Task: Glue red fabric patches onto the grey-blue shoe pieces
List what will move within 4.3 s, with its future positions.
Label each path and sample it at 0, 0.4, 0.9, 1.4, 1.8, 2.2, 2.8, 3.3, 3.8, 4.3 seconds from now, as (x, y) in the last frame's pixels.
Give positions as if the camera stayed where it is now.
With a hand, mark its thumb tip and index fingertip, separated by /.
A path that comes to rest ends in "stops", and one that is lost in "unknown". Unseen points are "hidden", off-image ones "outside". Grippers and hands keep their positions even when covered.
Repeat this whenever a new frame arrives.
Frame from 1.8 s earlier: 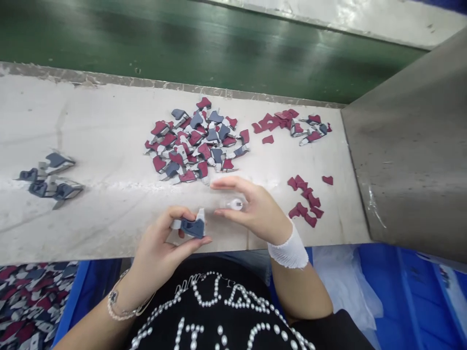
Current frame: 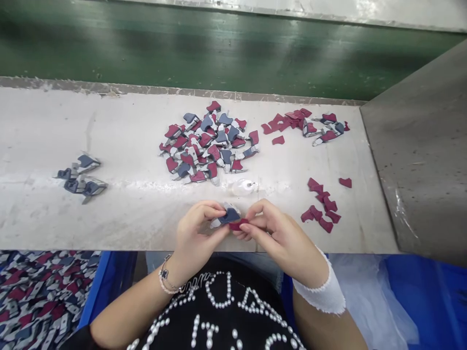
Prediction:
grey-blue shoe piece: (228, 216) (228, 218) (228, 220) (229, 219) (230, 219) (228, 227) (227, 230) (225, 236) (226, 230) (220, 254)
red fabric patch: (238, 225) (232, 226) (229, 226) (229, 226) (231, 223) (232, 231) (230, 236) (228, 242) (228, 238) hidden
left hand: (229, 223)/(224, 217) (229, 227)/(226, 223) (233, 233)/(225, 225) (228, 229)/(229, 226) (231, 231)/(227, 224) (232, 243)/(226, 231) (230, 245)/(227, 232) (229, 251)/(226, 238) (228, 243)/(223, 227) (230, 256)/(217, 258)
right hand: (244, 222)/(246, 223) (239, 221)/(242, 226) (236, 222)/(243, 223) (236, 225)/(241, 222) (238, 223)/(243, 219) (235, 219)/(232, 229) (234, 222)/(234, 237) (232, 229)/(229, 239) (235, 238)/(222, 220) (243, 256)/(215, 245)

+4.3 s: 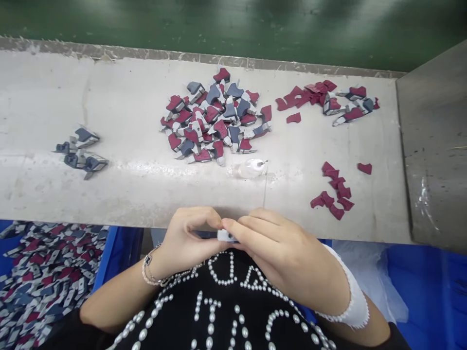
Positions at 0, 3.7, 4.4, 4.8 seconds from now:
clear plastic glue bottle: (252, 168) (291, 222) (289, 222) (290, 226)
grey-blue shoe piece: (74, 160) (214, 208) (220, 208) (219, 209)
left hand: (235, 237)/(221, 238) (241, 222)/(226, 196) (241, 219)/(230, 198) (241, 219)/(229, 198)
right hand: (249, 237)/(220, 224) (246, 222)/(267, 208) (246, 222)/(258, 204) (249, 224)/(259, 206)

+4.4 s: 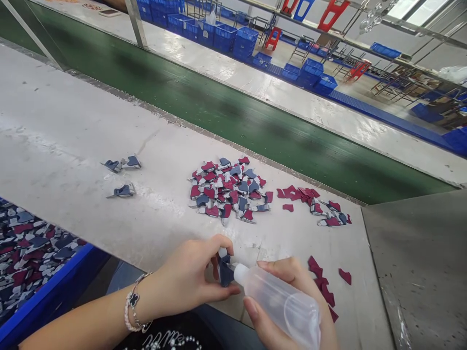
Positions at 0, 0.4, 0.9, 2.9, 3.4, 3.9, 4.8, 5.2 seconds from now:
clear plastic glue bottle: (281, 301) (282, 305) (280, 306) (284, 317) hidden hidden (258, 252) (258, 252)
grey-blue shoe piece: (225, 268) (225, 269) (225, 266) (223, 265) (224, 268) (221, 261) (212, 254) (221, 261)
left hand: (234, 288)/(229, 261) (234, 289)/(228, 261) (232, 288)/(228, 260) (233, 277)/(226, 257) (234, 284)/(227, 258) (233, 284)/(222, 254) (221, 266)/(212, 249) (222, 270)/(221, 257)
right hand: (247, 290)/(257, 277) (250, 293)/(258, 279) (247, 291)/(257, 281) (248, 297)/(255, 300) unknown

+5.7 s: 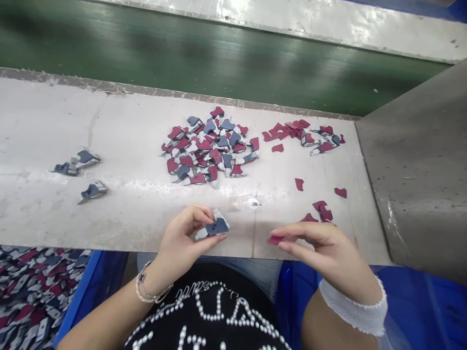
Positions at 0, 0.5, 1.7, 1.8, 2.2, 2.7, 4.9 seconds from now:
grey-blue shoe piece: (215, 227) (224, 229) (228, 247) (227, 248) (224, 244) (227, 241) hidden
red fabric patch: (276, 239) (240, 248) (232, 255) (231, 255) (229, 251) (227, 249) hidden
left hand: (222, 235)/(211, 225) (227, 239)/(220, 232) (234, 266)/(227, 251) (235, 267)/(229, 252) (230, 264)/(222, 249) (228, 255)/(224, 241) unknown
right hand: (277, 237)/(272, 236) (244, 242)/(248, 246) (233, 243)/(232, 252) (233, 244)/(235, 255) (234, 243)/(229, 249) (236, 249)/(225, 244) unknown

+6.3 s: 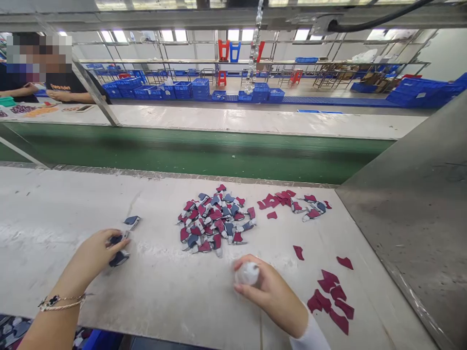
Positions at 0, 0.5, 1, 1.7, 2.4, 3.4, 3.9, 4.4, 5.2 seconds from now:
clear plastic glue bottle: (247, 274) (281, 309) outside (299, 292) (278, 309) (265, 331) (265, 335) (269, 342) (270, 335)
grey-blue shoe piece: (118, 239) (199, 297) (205, 284) (217, 285) (212, 289) (225, 324) (226, 323) stops
left hand: (130, 236)/(123, 235) (204, 275)/(192, 297) (216, 290)/(205, 289) (221, 291)/(215, 286) (224, 308)/(213, 279) outside/(230, 316) stops

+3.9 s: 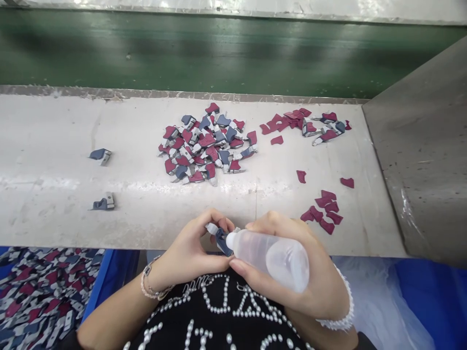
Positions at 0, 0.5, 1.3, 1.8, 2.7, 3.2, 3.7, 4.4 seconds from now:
clear plastic glue bottle: (269, 257) (272, 263) (274, 256) (276, 258) (275, 256) (273, 259) (277, 263) (278, 266)
left hand: (235, 259)/(226, 233) (236, 258)/(228, 233) (237, 259)/(228, 233) (237, 257)/(229, 232) (238, 259)/(230, 233) (227, 248)/(221, 228) (229, 249)/(222, 230) (234, 246)/(222, 229)
right hand: (231, 264)/(253, 252) (234, 268)/(260, 256) (237, 270)/(259, 253) (237, 268)/(255, 249) (238, 267)/(256, 248) (238, 270)/(255, 255) (242, 274)/(257, 256) (241, 272)/(260, 256)

